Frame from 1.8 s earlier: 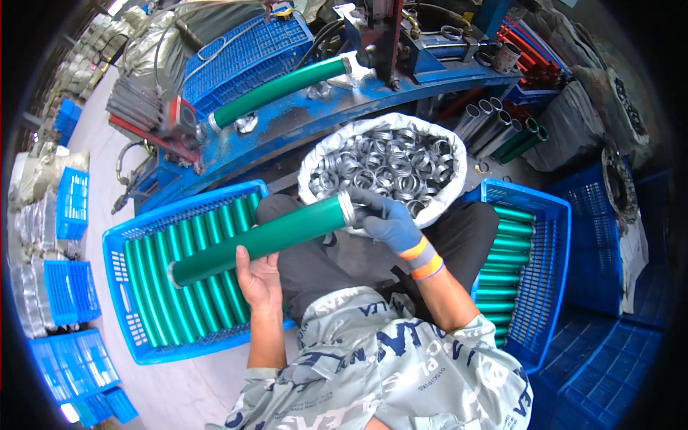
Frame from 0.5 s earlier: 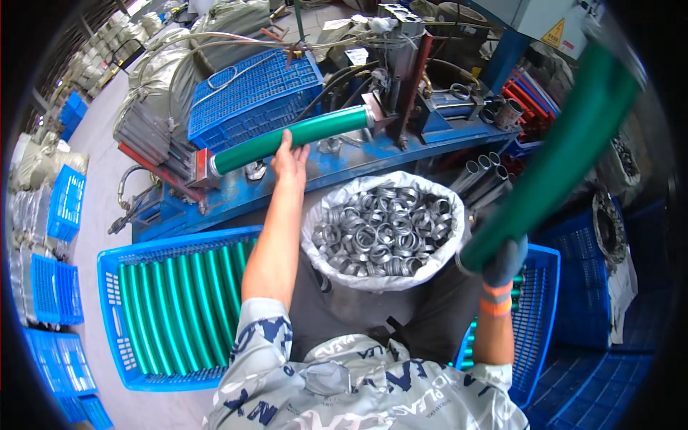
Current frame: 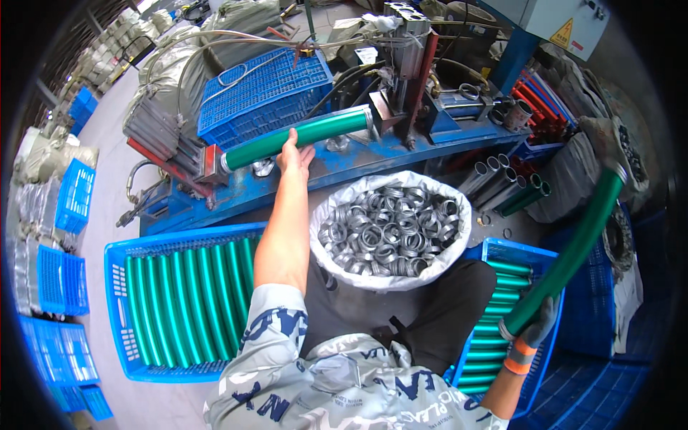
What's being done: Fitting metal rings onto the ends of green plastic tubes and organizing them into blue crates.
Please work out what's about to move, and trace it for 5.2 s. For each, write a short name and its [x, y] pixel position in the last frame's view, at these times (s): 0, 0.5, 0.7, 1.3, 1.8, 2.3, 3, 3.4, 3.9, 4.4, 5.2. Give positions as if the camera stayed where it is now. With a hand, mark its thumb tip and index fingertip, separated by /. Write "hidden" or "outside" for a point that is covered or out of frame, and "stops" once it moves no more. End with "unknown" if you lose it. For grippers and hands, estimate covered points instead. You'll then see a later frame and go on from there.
green tube with metal end rings: [573, 256] [509, 345] [498, 350] [490, 335] [493, 325] hidden hidden hidden hidden hidden hidden
green plastic tube: hidden hidden hidden hidden hidden [244, 310] [263, 277] [312, 283] [309, 284] [308, 302] [300, 297]
silver metal ring: hidden hidden hidden hidden hidden hidden [383, 244] [403, 262] [403, 267] [385, 272] [320, 236]
left hand: [292, 129]/[298, 137] [274, 129]/[282, 137] [291, 153]/[289, 155] [238, 282]/[218, 282] [259, 307]/[240, 304] [256, 306]/[236, 302] [270, 299]/[254, 272] [291, 310]/[291, 279] [287, 316]/[280, 282] [285, 324]/[288, 294] [307, 348]/[313, 309]
right hand: [551, 301]/[548, 282] [481, 346]/[483, 352] [481, 346]/[474, 355] [477, 324]/[470, 332] [462, 330]/[467, 327] [403, 222]/[410, 209] [419, 245]/[398, 236] [426, 268]/[403, 244] [434, 268]/[410, 241] [389, 292]/[385, 249] [408, 233]/[411, 226]

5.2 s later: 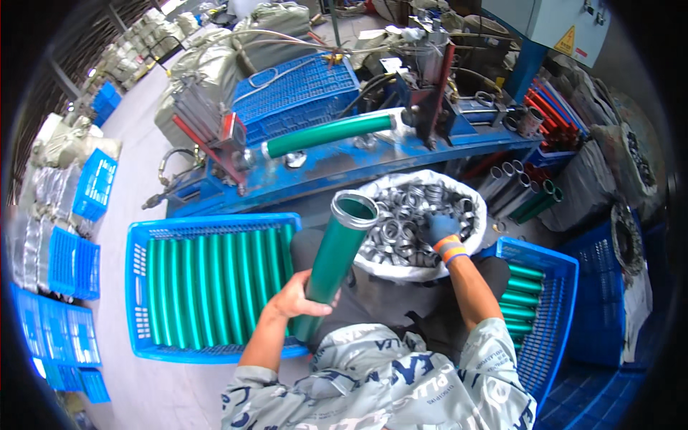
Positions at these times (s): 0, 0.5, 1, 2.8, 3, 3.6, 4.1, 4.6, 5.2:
green tube with metal end rings: [328, 132] [328, 132] [328, 132] [326, 133] [333, 131] [566, 174] [557, 210] [573, 321] [493, 348]
green plastic tube: [331, 263] [299, 255] [319, 250] [269, 234] [273, 231] [326, 126] [332, 129] [342, 132] [334, 129]
silver metal ring: [355, 209] [235, 172] [226, 261] [197, 268] [196, 261] [252, 146] [263, 148] [275, 145] hidden
silver metal ring: hidden [427, 220] [434, 232] [340, 199] [350, 199] [396, 113] [397, 118] [408, 123] hidden
left hand: [333, 311]/[341, 277] [302, 267]/[316, 243] [281, 254]/[297, 239] [245, 246]/[259, 235] [255, 240]/[267, 231] [325, 122]/[324, 125] [327, 123]/[335, 134] [335, 125]/[341, 135] [288, 178]/[286, 178]
right hand: [430, 225]/[433, 219] [451, 226]/[428, 213] [459, 238]/[429, 218] [355, 135]/[351, 107] [367, 136]/[360, 107] [523, 231]/[525, 208] [532, 253]/[523, 237] [541, 323]/[553, 318] [488, 337]/[479, 347]

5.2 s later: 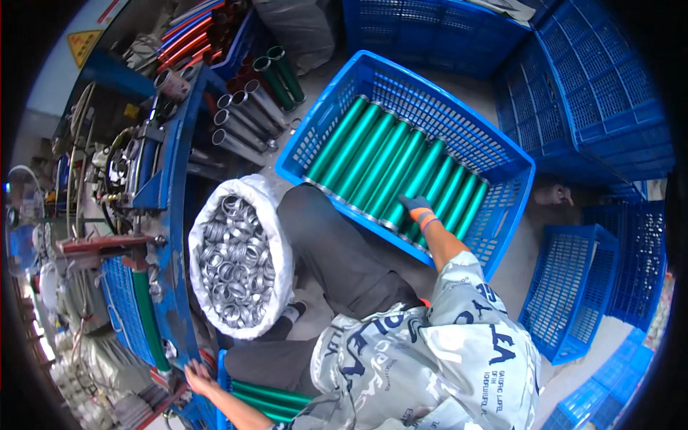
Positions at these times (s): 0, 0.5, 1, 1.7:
green tube with metal end rings: [419, 185] [404, 173] hidden hidden
left hand: [185, 366]/[186, 362] [275, 399]/[271, 414] [285, 401]/[278, 413] outside
right hand: [399, 196]/[410, 205] [383, 191]/[397, 184] [266, 277]/[257, 261] [272, 266]/[267, 254]

